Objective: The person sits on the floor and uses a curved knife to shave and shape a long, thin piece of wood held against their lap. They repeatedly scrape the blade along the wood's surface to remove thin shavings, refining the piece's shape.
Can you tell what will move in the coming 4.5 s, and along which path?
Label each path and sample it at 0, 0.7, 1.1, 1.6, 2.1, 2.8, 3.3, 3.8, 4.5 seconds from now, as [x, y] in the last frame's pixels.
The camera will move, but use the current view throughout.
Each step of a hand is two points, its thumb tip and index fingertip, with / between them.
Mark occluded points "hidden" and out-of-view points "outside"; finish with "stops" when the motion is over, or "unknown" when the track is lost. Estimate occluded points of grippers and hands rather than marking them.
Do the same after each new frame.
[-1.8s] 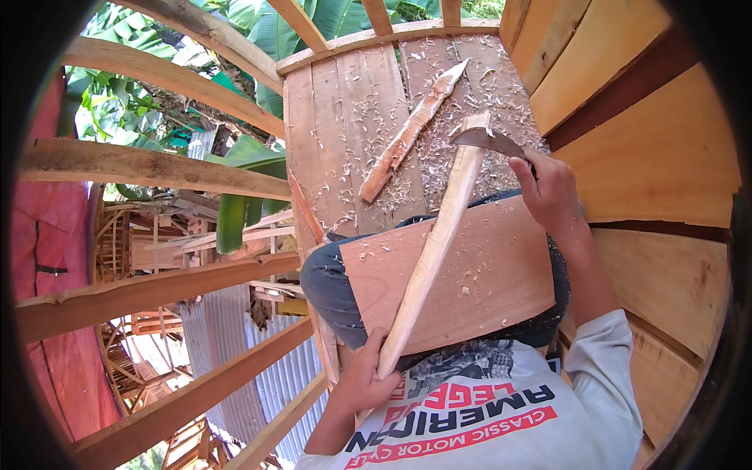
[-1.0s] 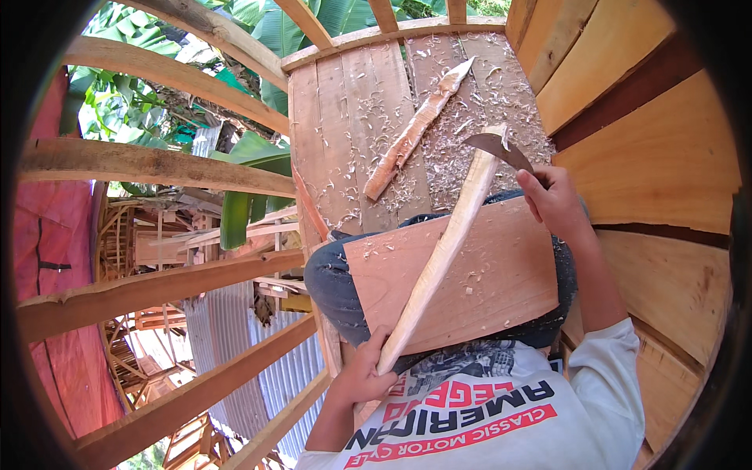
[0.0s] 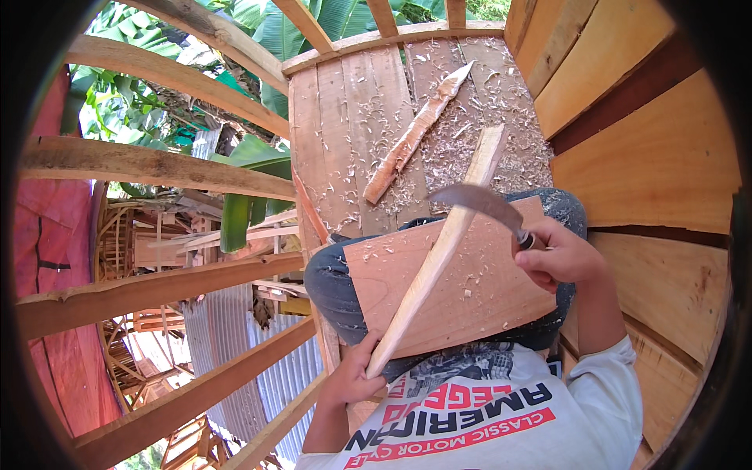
long wooden slat with bark edge: [437, 257] [434, 244] [448, 247] [413, 255] [376, 270] [390, 249] [381, 237] [402, 224] [446, 260]
curved knife: [493, 208] [505, 192] [518, 185] [481, 163] [427, 144] [429, 127] [446, 107] [474, 118] [536, 77]
left hand: [382, 377]/[390, 343] [384, 359]/[373, 325] [389, 366]/[381, 331] [385, 378]/[368, 341] [378, 389]/[356, 358] [390, 371]/[366, 334] [377, 370]/[358, 336] [397, 389]/[403, 346] [410, 397]/[418, 359]
right hand: [519, 245]/[531, 258] [504, 218]/[517, 226] [536, 196]/[543, 199] [505, 176]/[511, 179] [456, 151]/[462, 148] [462, 138]/[470, 136] [456, 128]/[479, 138] [468, 137]/[488, 160] [536, 95]/[545, 116]

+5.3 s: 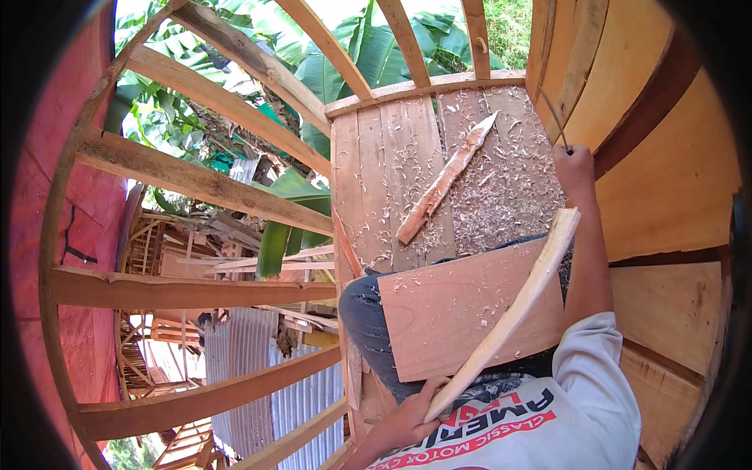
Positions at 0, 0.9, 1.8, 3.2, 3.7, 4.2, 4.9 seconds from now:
long wooden slat with bark edge: [512, 322] [468, 291] [447, 281] [500, 295] [482, 266] [506, 302] [468, 255]
curved knife: [557, 122] [530, 159] [578, 186] [567, 181] [499, 284] [604, 157] [490, 247]
left hand: [435, 417]/[440, 379] [420, 404]/[413, 368] [417, 396]/[404, 363] [442, 402]/[439, 364] [437, 395]/[434, 354] [439, 406]/[442, 370] [438, 382]/[430, 345]
right hand: [552, 150]/[559, 168] [543, 178]/[551, 187] [580, 203]/[584, 217] [568, 201]/[573, 217] [523, 270]/[528, 267] [589, 174]/[590, 191] [516, 241]/[521, 239]

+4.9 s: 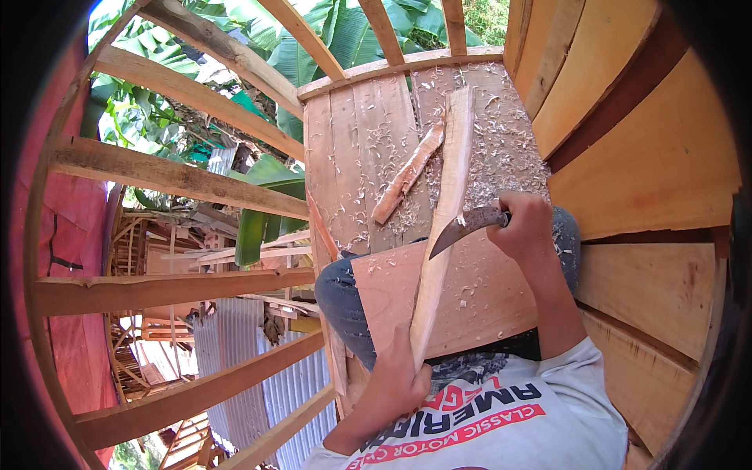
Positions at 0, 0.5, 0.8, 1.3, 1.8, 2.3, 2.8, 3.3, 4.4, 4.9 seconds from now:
long wooden slat with bark edge: [444, 233] [393, 218] [408, 206] [441, 204] [465, 216] [455, 218] [442, 230] [436, 247] [484, 270] [489, 270]
curved knife: [468, 223] [424, 192] [429, 210] [478, 170] [515, 137] [490, 218] [490, 179] [469, 243] [543, 120] [534, 132]
left hand: [419, 365]/[409, 327] [399, 341]/[382, 308] [406, 331]/[391, 296] [436, 322]/[420, 286] [449, 338]/[435, 301] [431, 338]/[417, 299] [425, 356]/[407, 314] [419, 360]/[409, 323] [434, 399]/[449, 359] [439, 399]/[456, 357]
right hand: [495, 217]/[500, 215] [451, 190]/[460, 194] [452, 212]/[464, 216] [491, 188]/[500, 192] [526, 163]/[535, 173] [505, 233]/[519, 248] [494, 189]/[525, 200] [469, 256]/[499, 255] [548, 139]/[568, 173] [540, 148]/[558, 182]

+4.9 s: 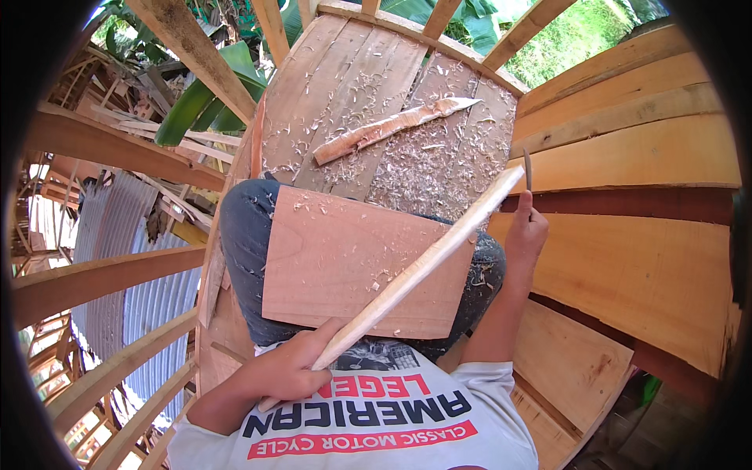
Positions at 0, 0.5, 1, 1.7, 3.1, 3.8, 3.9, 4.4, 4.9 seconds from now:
long wooden slat with bark edge: [423, 268] [422, 214] [415, 224] [403, 230] [387, 254] [367, 241] [364, 245] [334, 293] [344, 295]
curved knife: [528, 175] [470, 252] [463, 225] [456, 233] [463, 229] [418, 235] [448, 216] [402, 270] [416, 255]
left hand: [324, 380]/[352, 340] [329, 315]/[322, 274] [328, 323]/[322, 276] [322, 327]/[316, 280] [304, 340]/[306, 300] [270, 320]/[276, 285] [268, 324]/[274, 290] [258, 374]/[253, 340] [269, 370]/[262, 336]
right hand: [526, 190]/[518, 226] [464, 262]/[458, 283] [469, 235]/[479, 251] [454, 243]/[475, 259] [466, 240]/[475, 253] [438, 244]/[451, 255] [447, 237]/[460, 252] [407, 284]/[427, 298] [420, 267]/[442, 285]

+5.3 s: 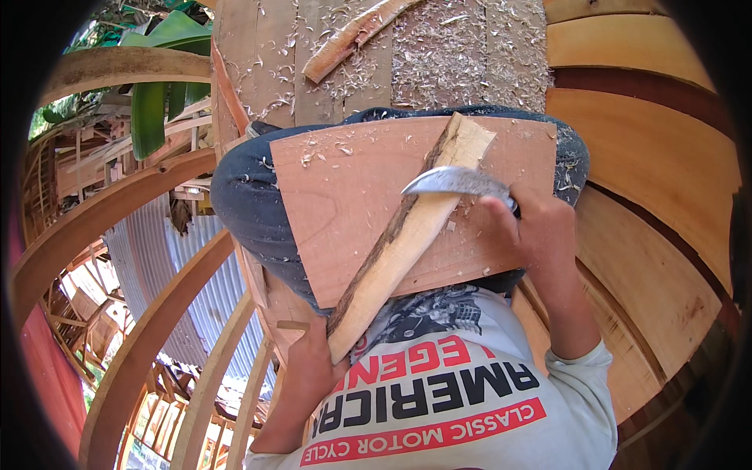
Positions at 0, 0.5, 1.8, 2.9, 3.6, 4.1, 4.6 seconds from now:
long wooden slat with bark edge: [407, 235] [408, 233] [407, 225] stops
curved knife: [466, 181] [494, 150] [503, 155] [567, 137] [553, 138] [520, 136] [503, 142]
left hand: [348, 347]/[326, 315] [346, 346]/[330, 319] [341, 340]/[327, 315] [338, 336]/[324, 318] [334, 335]/[321, 318] [339, 337]/[323, 318] [339, 340]/[325, 317]
right hand: [481, 199]/[515, 208] [501, 176]/[530, 193] [506, 180]/[526, 186] [557, 162]/[568, 177] [548, 168]/[563, 183] [526, 157]/[544, 163] [511, 171]/[532, 179]

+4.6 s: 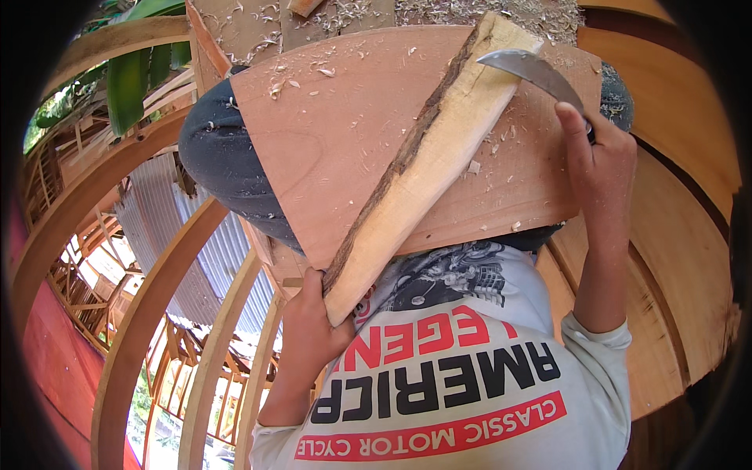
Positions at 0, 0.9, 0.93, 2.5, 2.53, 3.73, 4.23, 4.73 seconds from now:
long wooden slat with bark edge: [425, 164] [425, 169] [425, 167] [409, 179] [406, 178] [437, 176] stops
curved knife: [541, 74] [504, 102] [510, 93] [522, 92] [512, 92] [588, 38] [498, 95] [464, 133]
left hand: [346, 304]/[329, 278] [357, 307]/[338, 283] [358, 308]/[338, 285] [343, 336]/[354, 305] [342, 336]/[350, 305] [354, 324]/[377, 298] [360, 330]/[373, 308] [356, 334]/[373, 305]
right hand: [552, 108]/[574, 124] [528, 126]/[553, 130] [526, 125]/[552, 128] [531, 122]/[554, 129] [522, 128]/[549, 132] [592, 62]/[606, 95] [507, 120]/[547, 120] [490, 146]/[534, 144]

